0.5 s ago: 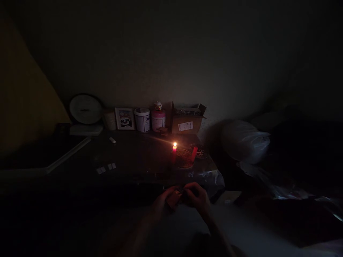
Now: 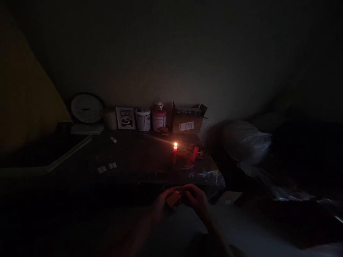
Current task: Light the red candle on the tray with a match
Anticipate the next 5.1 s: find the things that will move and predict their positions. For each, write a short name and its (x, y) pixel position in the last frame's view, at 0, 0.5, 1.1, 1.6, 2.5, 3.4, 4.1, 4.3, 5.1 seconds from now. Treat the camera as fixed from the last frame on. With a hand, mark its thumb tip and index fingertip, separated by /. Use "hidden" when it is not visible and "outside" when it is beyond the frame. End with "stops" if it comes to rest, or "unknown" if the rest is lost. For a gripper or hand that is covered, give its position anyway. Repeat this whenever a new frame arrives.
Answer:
small red-brown matchbox: (174, 198) (174, 198) (171, 196) (172, 193) (171, 192) (175, 188) (175, 189) stops
wooden matchstick: (182, 190) hidden hidden hidden hidden hidden (184, 183) (183, 184) hidden
left hand: (175, 189)/(179, 189) (175, 190)/(179, 189) (172, 189)/(176, 186) (171, 183)/(176, 180) (170, 183)/(174, 181) (172, 183)/(175, 181) (177, 182)/(175, 181) (179, 182)/(177, 181) (178, 183)/(178, 184)
right hand: (185, 191)/(181, 190) (185, 190)/(182, 189) (183, 193)/(180, 191) (184, 189)/(182, 185) (172, 201)/(176, 183) (179, 193)/(180, 183) (191, 184)/(189, 180) (191, 184)/(187, 182) (186, 189)/(183, 188)

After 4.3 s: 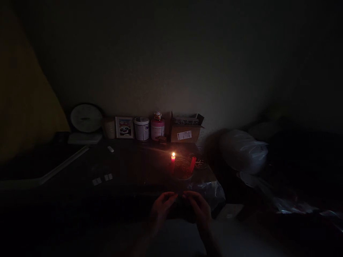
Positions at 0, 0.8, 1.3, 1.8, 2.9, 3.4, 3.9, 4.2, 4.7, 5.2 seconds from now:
small red-brown matchbox: (173, 203) (174, 205) (176, 204) (178, 203) (141, 209) stops
wooden matchstick: (181, 196) hidden hidden (194, 191) hidden (208, 169) (205, 162) (203, 158) stops
left hand: (176, 195)/(174, 194) (176, 196)/(176, 197) (178, 196)/(179, 197) (181, 194)/(180, 195) (140, 200)/(139, 197) (141, 199)/(143, 196) stops
right hand: (189, 196)/(185, 194) (184, 202)/(181, 201) (189, 200)/(186, 197) (199, 198)/(195, 195) unknown

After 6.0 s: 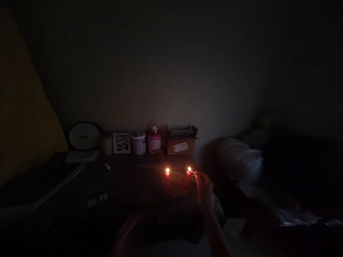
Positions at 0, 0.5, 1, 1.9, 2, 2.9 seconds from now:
wooden matchstick: (192, 171) (194, 171) (199, 175) (207, 182) (208, 182) hidden

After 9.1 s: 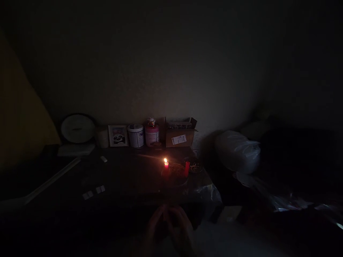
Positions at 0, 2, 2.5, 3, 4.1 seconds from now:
small red-brown matchbox: (166, 218) (169, 223) (168, 229) stops
right hand: (169, 220)/(167, 210) (179, 215)/(174, 215) (178, 223)/(174, 222) (179, 225)/(176, 224) (178, 222)/(174, 221)

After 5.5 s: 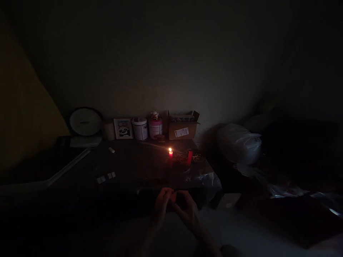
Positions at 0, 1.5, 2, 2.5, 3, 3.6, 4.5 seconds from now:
small red-brown matchbox: (173, 197) (174, 200) (181, 202) (187, 199) (186, 196) (153, 198) (145, 202)
wooden matchstick: hidden hidden hidden hidden (193, 186) (208, 178) (206, 164)
left hand: (171, 190)/(173, 193) (176, 190)/(176, 189) (180, 200)/(180, 196) (185, 194)/(185, 192) (186, 192)/(186, 191) (155, 193)/(155, 191) (140, 202)/(141, 195)
right hand: (174, 203)/(175, 195) (185, 196)/(181, 194) (188, 196)/(184, 194) (197, 197)/(193, 193) (202, 194)/(196, 192) (215, 179)/(211, 179) (212, 165)/(208, 165)

